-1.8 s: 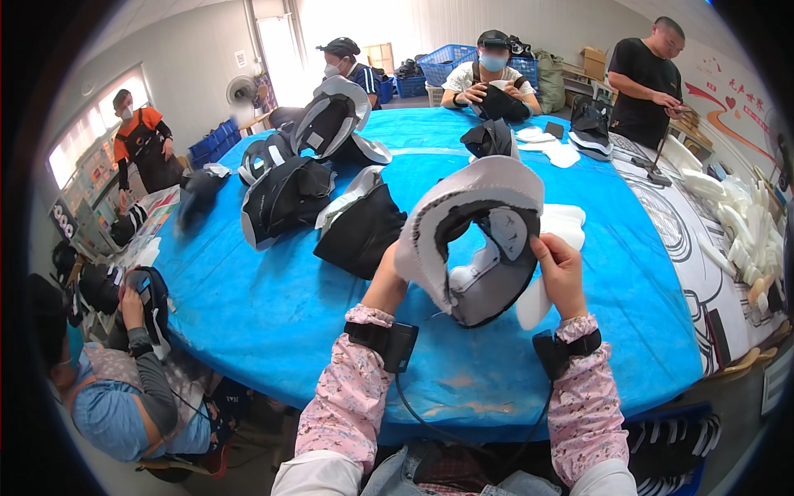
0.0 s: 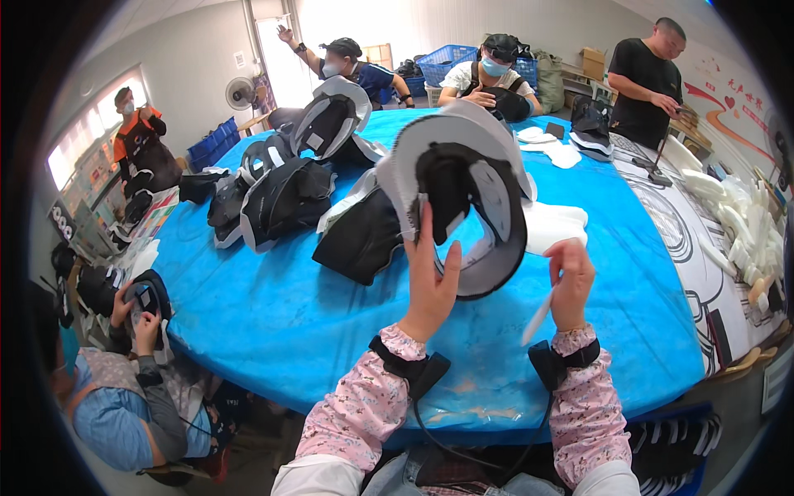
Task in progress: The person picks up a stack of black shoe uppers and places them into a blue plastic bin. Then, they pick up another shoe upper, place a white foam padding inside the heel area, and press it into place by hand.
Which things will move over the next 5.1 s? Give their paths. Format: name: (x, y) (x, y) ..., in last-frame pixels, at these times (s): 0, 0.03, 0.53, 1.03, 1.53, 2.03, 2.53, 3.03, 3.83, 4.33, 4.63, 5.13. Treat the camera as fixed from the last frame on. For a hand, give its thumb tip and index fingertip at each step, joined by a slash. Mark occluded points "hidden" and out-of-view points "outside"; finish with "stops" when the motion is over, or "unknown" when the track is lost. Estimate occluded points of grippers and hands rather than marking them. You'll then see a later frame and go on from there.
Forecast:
black shoe upper with grey lining: (457, 201) (454, 201) (470, 211) (502, 210) (481, 214) (466, 199) (443, 195) (492, 213) stops
white foam heel pad: (537, 320) (531, 319) (507, 345) (485, 279) (472, 260) (472, 241) (448, 239) (466, 258) stops
left hand: (462, 248)/(434, 205) (459, 245)/(424, 203) (446, 250)/(455, 224) (474, 259)/(469, 247) (456, 242)/(449, 241) (443, 223)/(442, 227) (406, 225)/(416, 218) (425, 247)/(450, 211) (470, 252)/(459, 239) (458, 243)/(459, 228) (458, 243)/(461, 231) (461, 245)/(460, 238)
right hand: (569, 244)/(552, 252) (559, 247)/(544, 263) (498, 335)/(501, 323) (494, 266)/(499, 264) outside outside (493, 247)/(458, 283) (481, 258)/(469, 270) (478, 265)/(472, 271) (478, 267)/(490, 267) (478, 264)/(489, 267) (492, 257)/(494, 269)

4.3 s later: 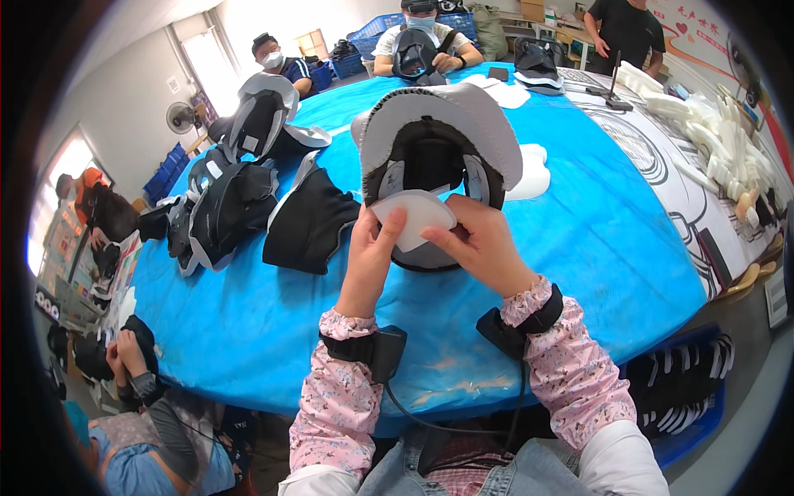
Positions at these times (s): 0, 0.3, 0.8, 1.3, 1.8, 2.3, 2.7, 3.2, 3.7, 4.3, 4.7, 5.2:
black shoe upper with grey lining: (435, 171) (434, 171) (430, 172) (439, 174) (439, 174) (440, 176) (447, 172) (457, 179) (471, 174) (474, 178) (486, 179) (483, 177)
white foam heel pad: (413, 218) (412, 219) (411, 219) (410, 212) (409, 214) (410, 216) (429, 209) (437, 212) (436, 217) (439, 218) (450, 223) (438, 229)
left hand: (400, 209)/(401, 193) (400, 209)/(404, 196) (405, 211)/(406, 203) (407, 212)/(402, 191) (404, 212)/(404, 192) (403, 211)/(407, 192) (409, 209)/(411, 191) (400, 209)/(377, 192) (408, 217)/(392, 192) (409, 225)/(397, 196) (419, 230)/(408, 200) (411, 225)/(401, 197)
right hand: (426, 230)/(442, 227) (427, 227)/(442, 227) (440, 216)/(448, 228) (432, 222)/(443, 225) (432, 226)/(445, 229) (440, 220)/(453, 233) (459, 206)/(468, 235) (458, 209)/(475, 233) (452, 215)/(469, 231) (457, 210)/(476, 228) (463, 215)/(478, 230) (452, 219)/(462, 231)

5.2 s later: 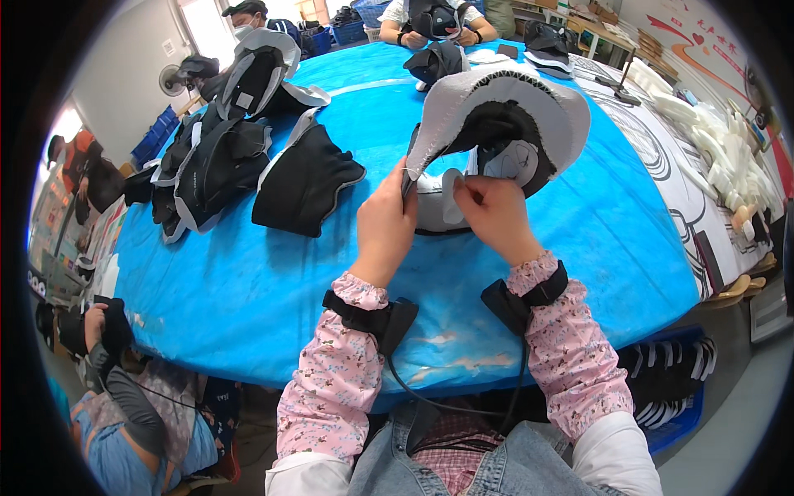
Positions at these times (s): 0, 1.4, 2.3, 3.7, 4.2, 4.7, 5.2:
black shoe upper with grey lining: (494, 146) (497, 151) (485, 144) (438, 135) (488, 145) (511, 159) (508, 165)
white foam heel pad: (442, 196) (437, 200) (465, 174) hidden (458, 201) (473, 203) (474, 207)
right hand: (458, 187)/(467, 200) (447, 192)/(460, 204) (443, 204)/(448, 203) (423, 203)/(430, 206) (460, 195)/(482, 199) (492, 196)/(500, 201) (497, 203)/(504, 210)

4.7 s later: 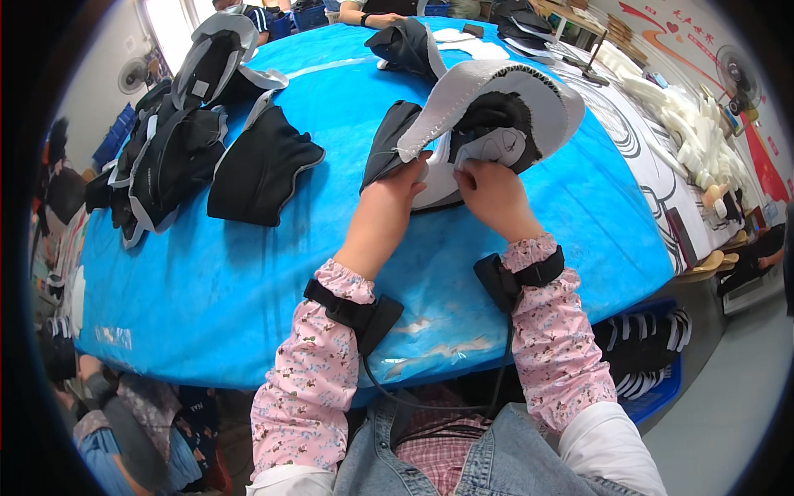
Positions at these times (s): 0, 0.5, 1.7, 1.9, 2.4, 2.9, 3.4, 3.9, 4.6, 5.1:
black shoe upper with grey lining: (478, 134) (475, 140) (465, 134) (416, 108) (369, 113) (329, 152) (328, 152) (319, 149) (369, 128) (414, 194)
white foam heel pad: (438, 181) (440, 185) (436, 182) (423, 169) (414, 164) (382, 186) (387, 179) (378, 178) hidden hidden
left hand: (419, 187)/(427, 154) (422, 184)/(426, 162) (409, 182)/(409, 153) (410, 178)/(405, 148) (395, 180)/(386, 147) (369, 193)/(360, 185) (365, 184)/(357, 174) (365, 184)/(344, 179) (425, 193)/(422, 182) (417, 182)/(411, 218)
right hand: (458, 173)/(466, 178) (463, 180)/(471, 187) (458, 195)/(473, 201) (438, 162)/(446, 158) (443, 163)/(437, 144) (419, 169)/(420, 130) (419, 172)/(414, 126) (415, 176)/(401, 125) (433, 156)/(444, 154) (418, 206)/(424, 224)

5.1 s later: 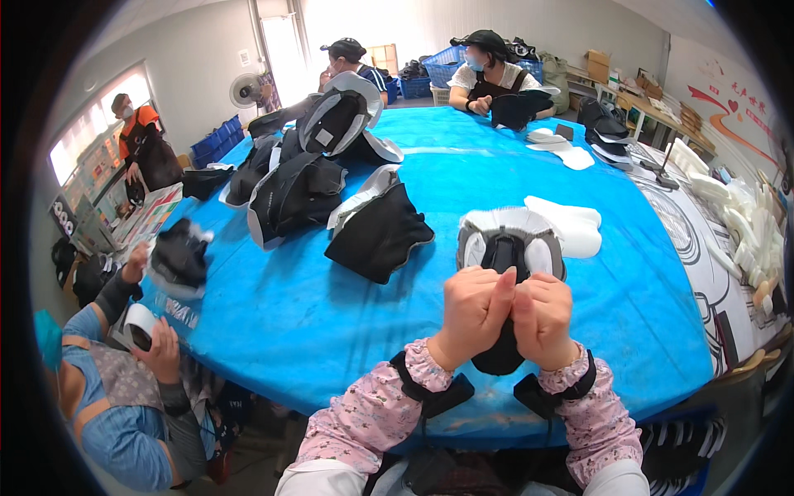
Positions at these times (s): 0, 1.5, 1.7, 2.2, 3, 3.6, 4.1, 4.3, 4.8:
black shoe upper with grey lining: (509, 285) (503, 325) (507, 317) (503, 330) (623, 266) (689, 283) (674, 279) (680, 285) (680, 285)
black shoe upper with grey lining: (378, 228) (378, 228) (378, 228) (378, 228) (378, 228) (378, 228) (379, 224) (382, 221) (396, 212)
left hand: (514, 277)/(502, 303) (485, 257)/(481, 309) (472, 245)/(473, 299) (488, 254)/(478, 321) (436, 224)/(451, 225) (429, 221)/(413, 207) (379, 218)/(335, 206) (381, 220)/(354, 203) (410, 219)/(409, 202)
right hand: (511, 295)/(511, 309) (552, 260)/(535, 315) (582, 251)/(553, 300) (554, 258)/(538, 315) (709, 277)/(699, 258) (702, 326)/(698, 318) (688, 264)/(687, 249) (588, 242)/(579, 231) (542, 261)/(557, 236)

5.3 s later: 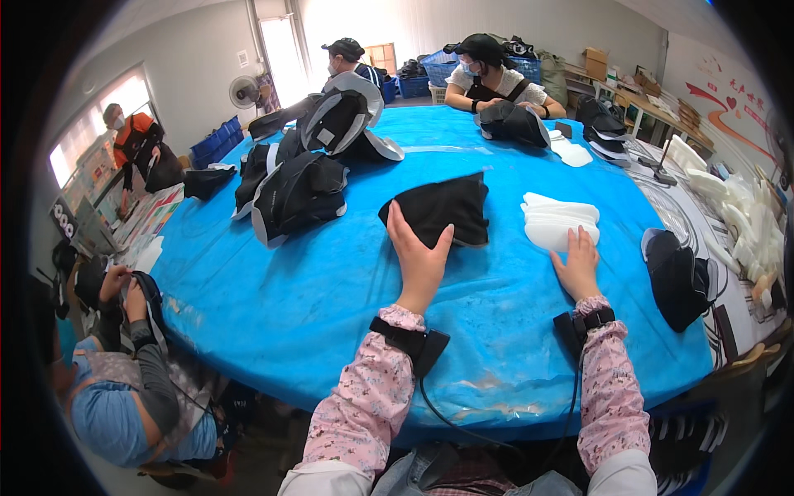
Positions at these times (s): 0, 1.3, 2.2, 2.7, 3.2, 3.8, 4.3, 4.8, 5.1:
black shoe upper with grey lining: (437, 212) (456, 223) hidden hidden (457, 215) (522, 221) (469, 214) (408, 216) (405, 208)
white foam heel pad: (561, 236) (557, 240) (550, 247) (551, 249) (556, 251) (584, 262) (584, 262) (584, 262) (566, 253)
left hand: (453, 229)/(397, 199) (455, 233)/(416, 217) unknown
right hand: (552, 253)/(570, 231) (552, 249)/(570, 228) (539, 260)/(561, 240) (541, 260)/(566, 244) (545, 249)/(561, 231) (542, 249)/(557, 211) (533, 254)/(529, 224) (527, 252)/(528, 228) (542, 263)/(557, 244)

